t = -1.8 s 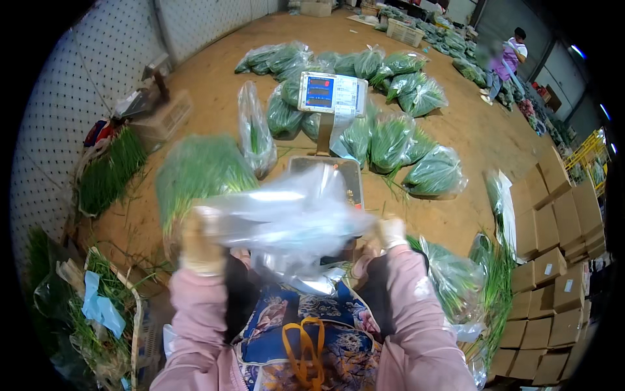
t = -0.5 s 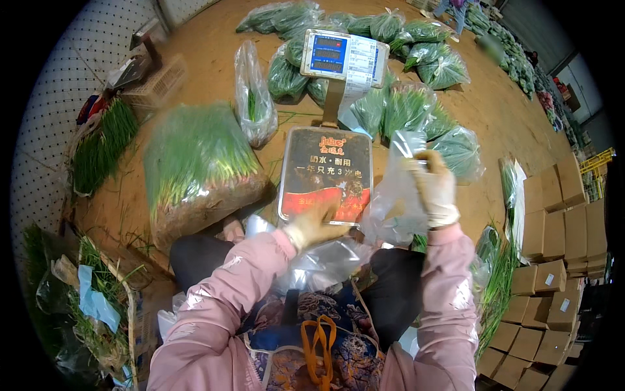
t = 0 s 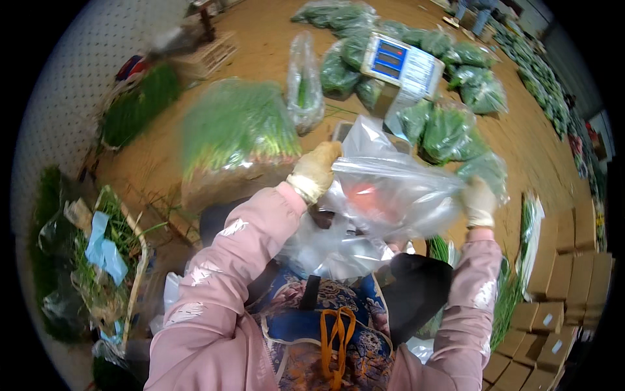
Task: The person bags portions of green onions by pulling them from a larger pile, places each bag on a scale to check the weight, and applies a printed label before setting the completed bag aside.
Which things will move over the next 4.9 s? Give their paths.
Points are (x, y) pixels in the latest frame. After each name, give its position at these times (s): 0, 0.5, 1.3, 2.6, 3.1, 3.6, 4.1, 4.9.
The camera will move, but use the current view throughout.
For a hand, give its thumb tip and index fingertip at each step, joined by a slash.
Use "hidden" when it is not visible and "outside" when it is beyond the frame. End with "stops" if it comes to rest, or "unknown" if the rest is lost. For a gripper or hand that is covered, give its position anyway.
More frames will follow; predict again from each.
empty clear plastic bag: (391, 188) (358, 166) (314, 230) (200, 343) stops
large clear plastic wrapping: (239, 137) (239, 137) (239, 137) (214, 121) (214, 117) (236, 134) (214, 140) (196, 154)
left hand: (332, 165)/(340, 151) (261, 142)/(261, 135) (295, 223)/(294, 215) (220, 139)/(208, 126) (217, 132)/(207, 119) (223, 128)/(213, 117) (217, 136)/(220, 121) (190, 198)/(192, 199)
right hand: (468, 183)/(469, 182) (467, 173)/(463, 169) (310, 249)/(309, 213) (235, 142)/(235, 113) (245, 110)/(235, 99) (348, 87)/(357, 92) (232, 150)/(234, 140) (330, 162)/(331, 160)

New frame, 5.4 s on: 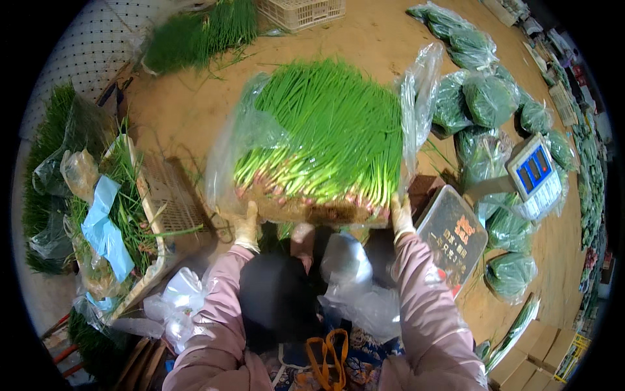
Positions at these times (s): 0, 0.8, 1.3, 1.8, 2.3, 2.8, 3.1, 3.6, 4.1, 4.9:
large pile of green onions: (317, 142) (313, 148) (315, 151) (319, 128) stops
large clear plastic wrapping: (239, 147) (238, 106) (244, 102) (223, 116) stops
clear bag with a few green onions: (422, 98) (422, 98) (431, 103) (526, 156) (511, 285) (498, 352) (447, 313) (451, 293) (450, 276) (482, 282)
left hand: (252, 204)/(224, 201) (208, 138)/(221, 141) (212, 134)/(229, 135) (380, 173)/(373, 157) (434, 298)/(442, 268) (484, 386)/(498, 374) (406, 319)/(396, 303) (376, 225)/(350, 205) (415, 232)/(403, 219) (443, 191)/(443, 174)
right hand: (393, 195)/(405, 192) (429, 174)/(422, 172) (441, 123)/(447, 121) (589, 183)/(585, 173) (539, 324)/(541, 316) (514, 364)/(528, 353) (404, 328)/(406, 313) (466, 297)/(501, 284) (465, 295)/(463, 289) (512, 330)/(516, 326)

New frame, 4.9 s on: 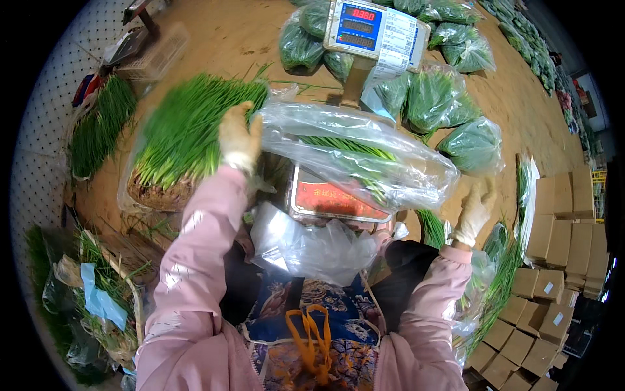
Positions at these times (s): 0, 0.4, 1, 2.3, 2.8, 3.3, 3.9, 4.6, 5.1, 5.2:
clear bag with a few green onions: (353, 156) (335, 158) stops
bunch of green onions: hidden hidden (222, 158) (240, 158) (229, 154) (247, 157) (238, 164) (228, 164) (202, 178) (193, 179)
left hand: (258, 116)/(248, 104) (326, 226)/(334, 209) (202, 187)/(192, 174) (240, 185)/(242, 183) (260, 206)/(245, 187) (201, 173)/(227, 179) (235, 191)/(235, 194) (165, 227)/(163, 211) (198, 198)/(197, 190) (196, 198)/(184, 182)
right hand: (473, 183)/(479, 176) (380, 125)/(396, 102) (235, 179)/(236, 176) (251, 169)/(244, 179) (244, 188)/(244, 186) (278, 180)/(250, 182) (289, 189)/(245, 185) (255, 195)/(237, 195) (236, 231)/(228, 213) (236, 245)/(225, 219)

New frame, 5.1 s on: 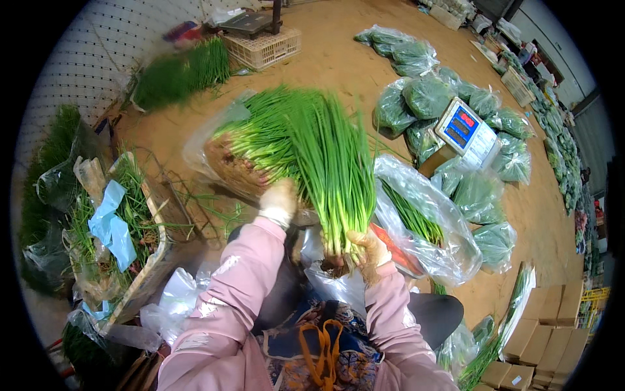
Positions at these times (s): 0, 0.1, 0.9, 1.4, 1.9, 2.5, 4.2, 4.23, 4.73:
clear bag with a few green onions: (422, 220) (422, 220) (422, 220) (422, 220) (435, 223) (393, 207) (404, 213) stops
bunch of green onions: (337, 181) (329, 176) (295, 184) (329, 172) (337, 176) (392, 204) (408, 225) stops
left hand: (294, 193)/(293, 186) (299, 193)/(291, 173) (326, 205)/(326, 184) (322, 212)/(334, 209) (366, 162)/(375, 159) (357, 155)/(354, 148) (307, 215)/(304, 211) (302, 220)/(301, 215) (306, 222)/(304, 213)
right hand: (353, 234)/(337, 218) (346, 245)/(332, 222) (340, 229)/(350, 196) (342, 234)/(360, 205) (391, 223)/(414, 184) (431, 233)/(436, 229) (337, 202)/(335, 189) (332, 207)/(332, 197) (334, 250)/(335, 252)

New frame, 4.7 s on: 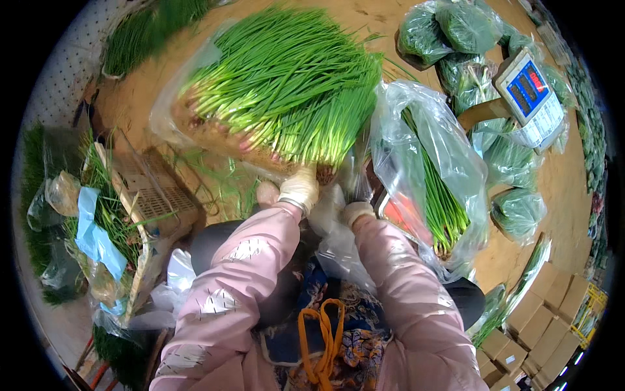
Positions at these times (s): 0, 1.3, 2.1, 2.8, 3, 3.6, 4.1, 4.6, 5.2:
bunch of green onions: (334, 132) (358, 139) (335, 157) (340, 156) (336, 151) (368, 171) (364, 178) (353, 183) (342, 165)
left hand: (313, 182)/(311, 169) (354, 202)/(336, 179) (339, 221)/(335, 199) (341, 221)/(334, 200) (343, 223)/(337, 202) (360, 242)/(360, 225) (355, 240)/(356, 226) (358, 250)/(358, 228) (346, 244)/(340, 206)
right hand: (349, 208)/(350, 210) (348, 190)/(346, 179) (355, 206)/(364, 180) (360, 198)/(360, 184) (364, 198)/(364, 187) (363, 207)/(356, 200) (392, 211)/(390, 221) (372, 231)/(372, 230) (373, 263)/(377, 253)

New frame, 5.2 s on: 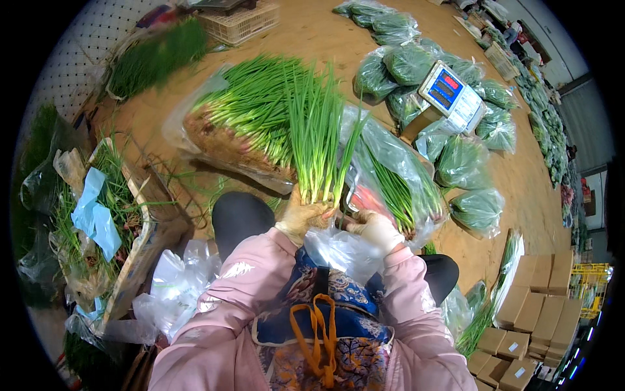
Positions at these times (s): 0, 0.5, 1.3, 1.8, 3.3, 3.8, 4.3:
bunch of green onions: (318, 147) (315, 142) (302, 138) (306, 137) (332, 135) (333, 140) (338, 140)
left hand: (325, 205)/(318, 179) (331, 194)/(331, 184) (327, 197)/(327, 194) (327, 192)/(330, 195) (328, 196)/(319, 184) stops
right hand: (348, 217)/(350, 215) (325, 202)/(331, 191) (317, 154)/(316, 149) (316, 139)/(323, 134) (343, 99)/(339, 93) (345, 91)/(350, 97) (363, 86)/(360, 93)

